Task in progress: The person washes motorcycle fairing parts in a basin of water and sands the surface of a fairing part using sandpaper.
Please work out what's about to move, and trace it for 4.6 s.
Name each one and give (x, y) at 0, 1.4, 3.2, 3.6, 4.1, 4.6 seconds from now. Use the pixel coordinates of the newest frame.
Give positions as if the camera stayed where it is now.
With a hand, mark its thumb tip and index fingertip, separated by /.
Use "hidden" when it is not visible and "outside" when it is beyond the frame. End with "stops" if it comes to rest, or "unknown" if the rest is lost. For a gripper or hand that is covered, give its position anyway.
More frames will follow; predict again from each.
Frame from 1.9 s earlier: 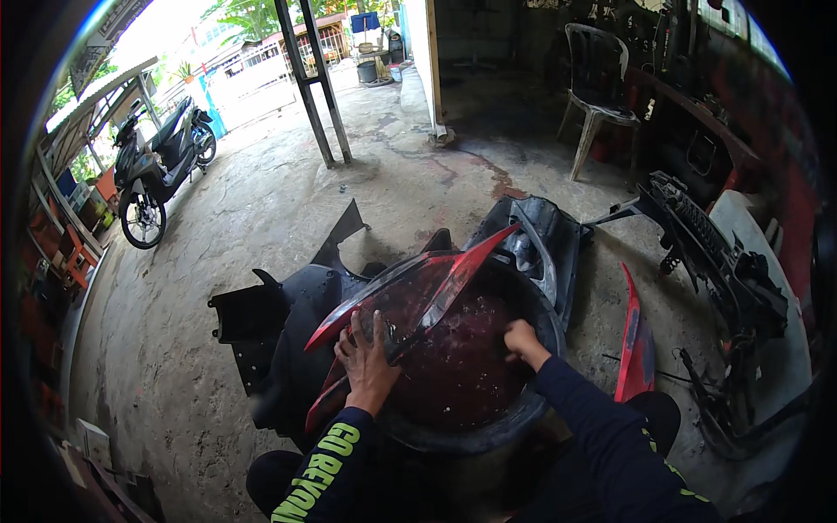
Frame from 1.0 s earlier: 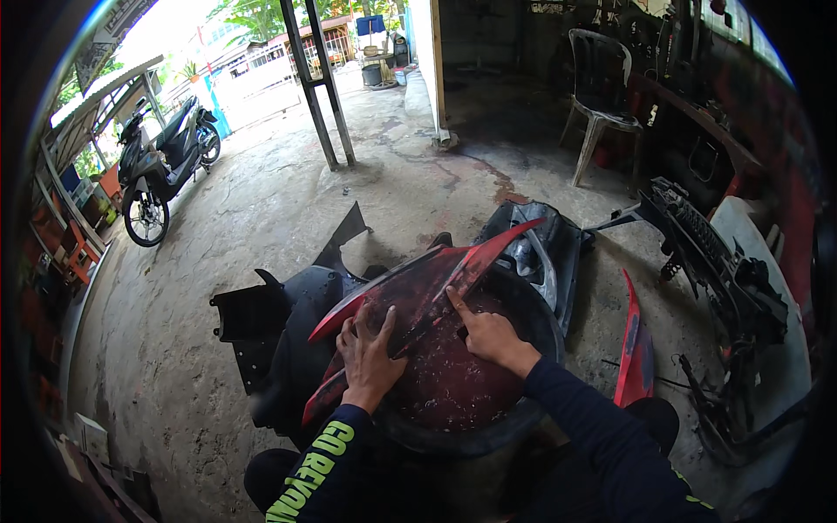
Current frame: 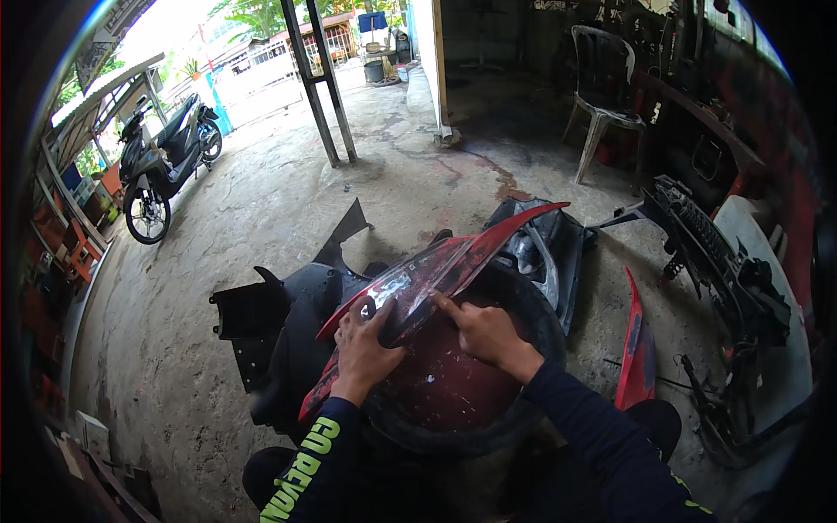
large scuffed red fairing panel: (411, 292) (379, 311) (365, 343) (371, 344) hidden hidden
small dark sandpaper piece: hidden (480, 310) (480, 356) (466, 295) (461, 299) (457, 300)
left hand: (399, 346)/(389, 298) (338, 359)/(337, 304) (395, 350)/(400, 313) (398, 355)/(404, 318) unknown
right hand: (461, 325)/(433, 289) (494, 303)/(486, 263) (490, 347)/(486, 343) (478, 310)/(467, 293) (468, 309)/(464, 293) (466, 307)/(463, 290)

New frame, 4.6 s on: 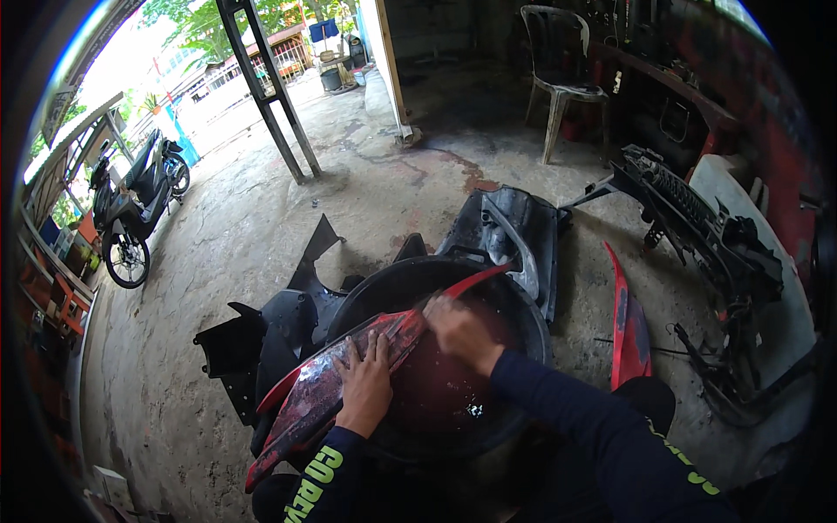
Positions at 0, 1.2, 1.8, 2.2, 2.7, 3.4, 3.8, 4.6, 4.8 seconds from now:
small dark sandpaper piece: (432, 306) (421, 316) (455, 284) (419, 313) (420, 314) (434, 306) (455, 286) (448, 288) (460, 282)
right hand: (442, 312)/(436, 295) (438, 329)/(431, 308) (454, 300)/(451, 282) (439, 320)/(430, 300) (433, 332)/(422, 313) (443, 327)/(434, 310) (446, 314)/(442, 294) (440, 318)/(433, 299) (450, 310)/(445, 290)

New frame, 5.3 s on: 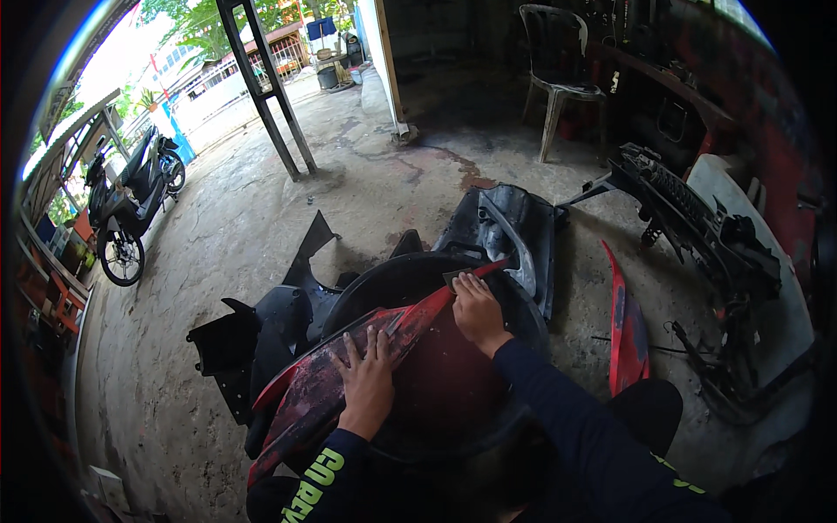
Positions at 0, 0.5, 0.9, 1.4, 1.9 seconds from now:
small dark sandpaper piece: (458, 278) (461, 279) (425, 305) (416, 315) (421, 312)
right hand: (448, 304)/(445, 284) (453, 305)/(445, 283) (437, 316)/(430, 296) (431, 328)/(418, 308) (440, 315)/(432, 294)

